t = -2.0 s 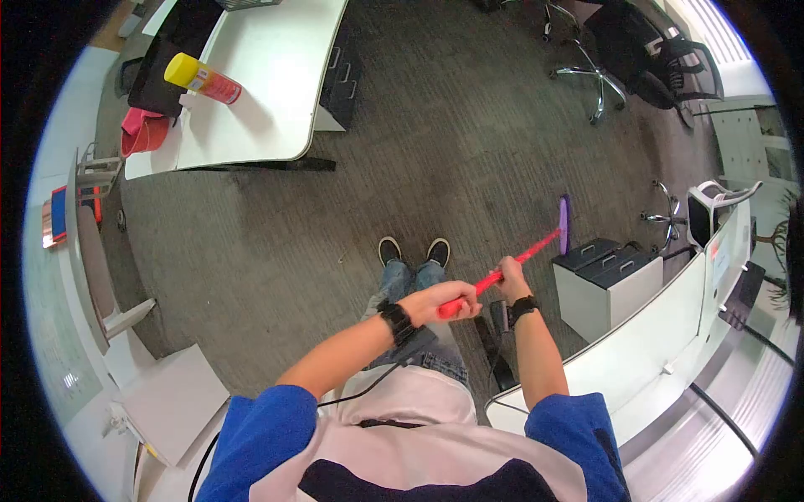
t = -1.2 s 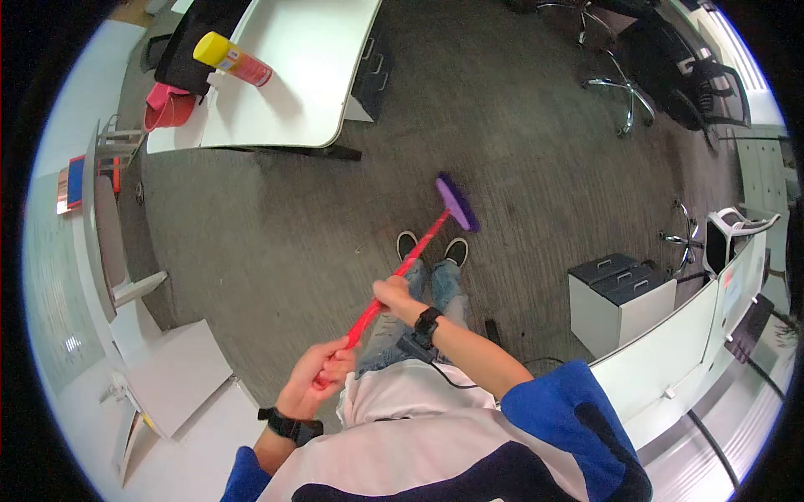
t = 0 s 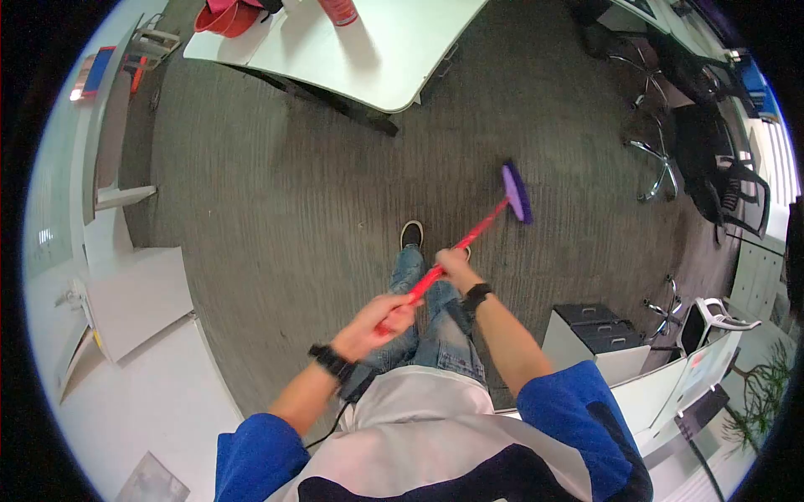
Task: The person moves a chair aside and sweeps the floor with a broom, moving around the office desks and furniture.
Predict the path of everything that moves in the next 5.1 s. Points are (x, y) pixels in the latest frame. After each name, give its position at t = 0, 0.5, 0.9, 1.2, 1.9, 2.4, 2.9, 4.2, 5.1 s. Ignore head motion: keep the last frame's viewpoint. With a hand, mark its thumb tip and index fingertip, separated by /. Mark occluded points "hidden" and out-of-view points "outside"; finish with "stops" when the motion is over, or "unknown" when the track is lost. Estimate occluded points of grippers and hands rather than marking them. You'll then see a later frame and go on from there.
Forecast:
broom with red handle and purple head: (464, 243) (350, 275) (456, 214) (472, 174) (293, 253) (440, 214) (473, 220) (498, 253) (223, 242)
left hand: (409, 297)/(421, 303) (317, 384)/(332, 382) (407, 285)/(414, 292) (438, 219)/(442, 225) (242, 337)/(256, 337) (365, 285)/(377, 291) (418, 265)/(425, 273) (460, 273)/(451, 277) (171, 299)/(171, 305)
right hand: (438, 256)/(439, 258) (339, 305)/(340, 311) (441, 231)/(442, 234) (463, 190)/(464, 191) (292, 285)/(299, 289) (424, 239)/(424, 241) (447, 237)/(447, 239) (489, 245)/(485, 252) (231, 258)/(231, 265)

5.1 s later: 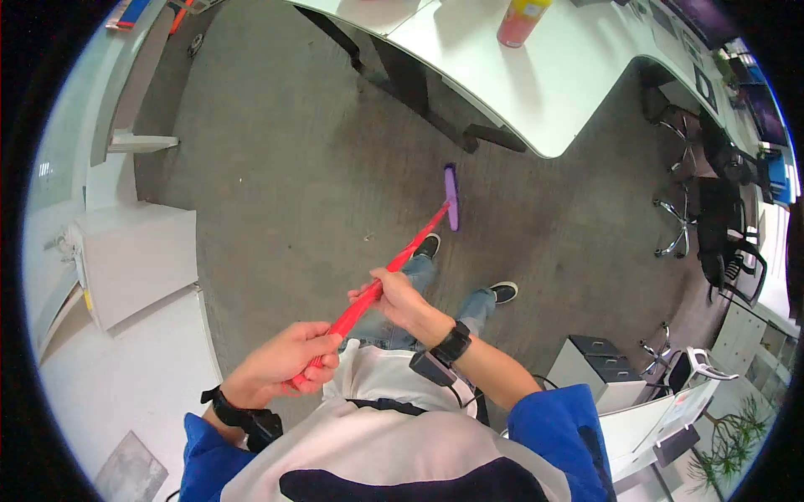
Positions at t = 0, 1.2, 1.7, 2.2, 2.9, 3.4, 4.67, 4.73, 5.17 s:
broom with red handle and purple head: (402, 259) (380, 253) (497, 285) (548, 389) (507, 363) (588, 388) (620, 386) (616, 387) (543, 399)
left hand: (341, 334)/(337, 341) (317, 337)/(316, 342) (416, 360)/(411, 363) (531, 408)/(528, 405) (470, 429)/(467, 431) (575, 427)/(565, 424) (597, 381)/(595, 380) (590, 384)/(588, 381) (498, 374)/(498, 371)
right hand: (375, 270)/(370, 278) (349, 282)/(362, 294) (455, 282)/(454, 290) (532, 371)/(526, 370) (463, 344)/(457, 346) (586, 389)/(580, 396) (609, 411)/(611, 406) (605, 413)/(606, 407) (551, 449)/(548, 438)

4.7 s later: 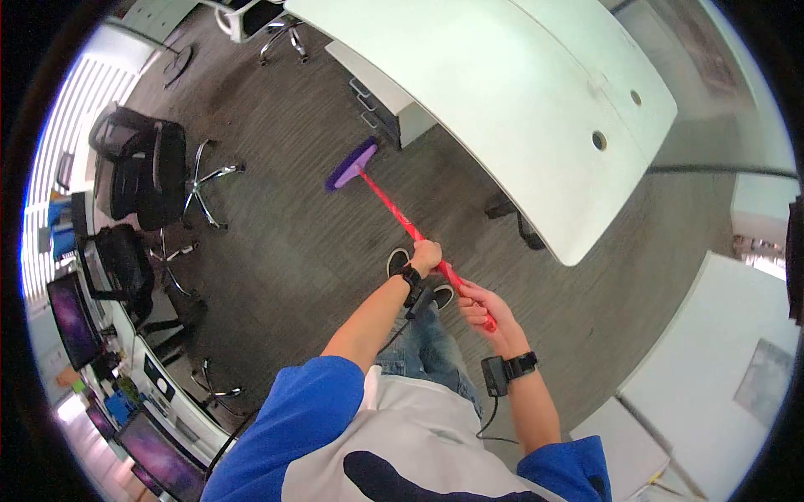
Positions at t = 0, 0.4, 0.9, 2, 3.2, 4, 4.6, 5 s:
broom with red handle and purple head: (411, 230) (513, 333) (477, 329) (524, 372) (535, 390) (457, 291) (521, 387) (484, 347)
left hand: (443, 247)/(444, 254) (520, 367)/(518, 364) (493, 355)/(492, 360) (527, 395)/(519, 404) (526, 413)/(520, 417) (462, 310)/(456, 316) (510, 407)/(504, 411) (484, 374)/(477, 377)
right hand: (468, 289)/(458, 282) (556, 410)/(548, 399) (533, 417)/(524, 398) (537, 457)/(536, 436) (529, 458)/(530, 445) (490, 376)/(483, 362) (515, 463)/(518, 445) (510, 448)/(504, 433)

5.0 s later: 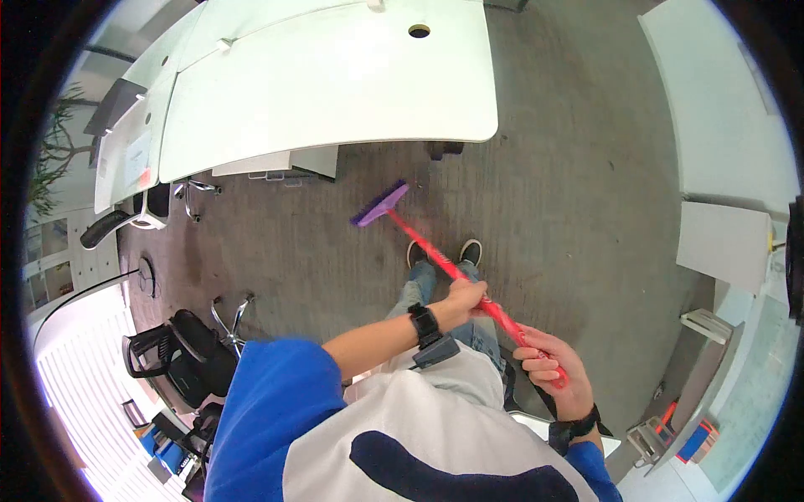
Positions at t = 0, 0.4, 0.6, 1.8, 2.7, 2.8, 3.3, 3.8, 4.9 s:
broom with red handle and purple head: (447, 266) (420, 264) (459, 245) (497, 252) (631, 266) (639, 264) (567, 238) (662, 282) (646, 209)
left hand: (487, 285)/(484, 293) (447, 275)/(448, 281) (477, 259)/(476, 262) (501, 261)/(497, 264) (630, 292)/(624, 288) (637, 292)/(631, 288) (570, 257)/(563, 257) (653, 306)/(647, 300) (631, 242)/(626, 239)
right hand: (535, 338)/(520, 327) (492, 329)/(488, 336) (525, 299)/(528, 305) (586, 289)/(576, 289) (661, 328)/(653, 319) (670, 332)/(662, 320) (626, 294)/(616, 294) (676, 329)/(671, 326) (684, 249)/(680, 249)

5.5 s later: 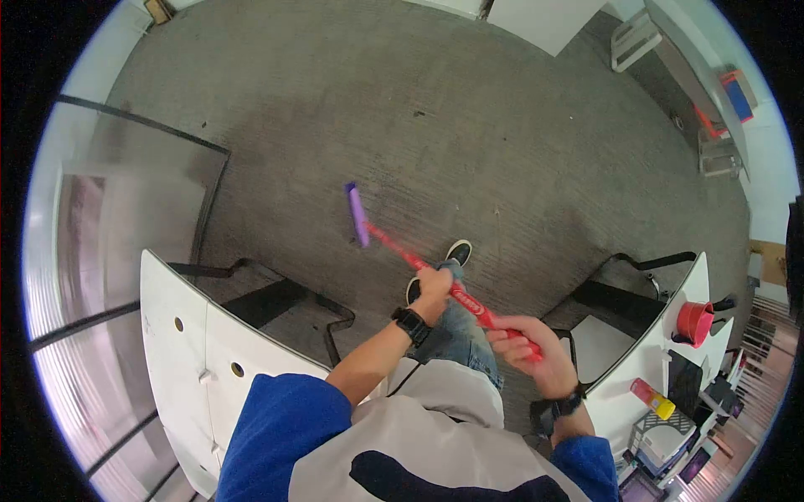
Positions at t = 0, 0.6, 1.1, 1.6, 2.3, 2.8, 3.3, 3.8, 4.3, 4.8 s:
broom with red handle and purple head: (417, 264) (439, 233) (599, 198) (633, 250) (544, 245) (577, 145) (552, 209) (514, 196) (562, 78) (535, 103)
left hand: (448, 272)/(444, 270) (451, 246)/(451, 246) (587, 224)/(586, 223) (631, 277)/(631, 280) (575, 218)/(575, 216) (582, 134)/(578, 125) (551, 163)/(546, 164) (523, 153)/(520, 151) (558, 41)/(554, 39) (519, 45)/(515, 44)
right hand: (503, 318)/(492, 323) (512, 231)/(512, 238) (644, 237)/(642, 243) (630, 252)/(621, 253) (522, 246)/(521, 243) (549, 148)/(550, 149) (521, 215)/(517, 216) (494, 197)/(492, 198) (539, 85)/(536, 86) (512, 114)/(505, 116)

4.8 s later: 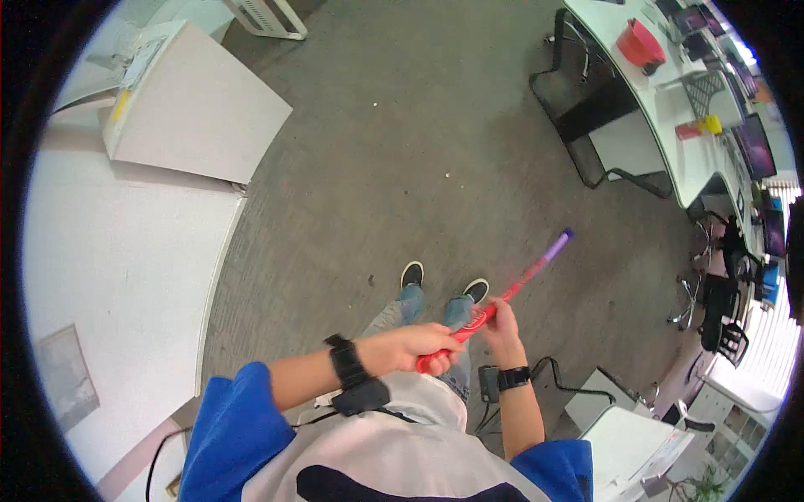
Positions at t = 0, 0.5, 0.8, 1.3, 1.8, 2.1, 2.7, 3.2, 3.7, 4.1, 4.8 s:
broom with red handle and purple head: (505, 297) (471, 343) (429, 312) (434, 386) (427, 387) (394, 301) (371, 269) (363, 364) (317, 291) (303, 328) (274, 297)
left hand: (466, 345)/(460, 346) (451, 346)/(445, 349) (390, 347)/(387, 351) (397, 442)/(394, 440) (409, 391)/(409, 394) (357, 301)/(356, 307) (296, 315)/(292, 307) (348, 356)/(343, 353) (262, 305)/(258, 305) (237, 367)/(236, 362) (243, 299)/(240, 298)
right hand: (489, 298)/(486, 302) (463, 333)/(461, 335) (412, 297)/(412, 300) (423, 372)/(423, 375) (423, 374)/(423, 374) (390, 292)/(390, 293) (362, 268)/(362, 273) (367, 352)/(366, 353) (320, 269)/(320, 273) (303, 313)/(302, 319) (296, 284)/(295, 292)

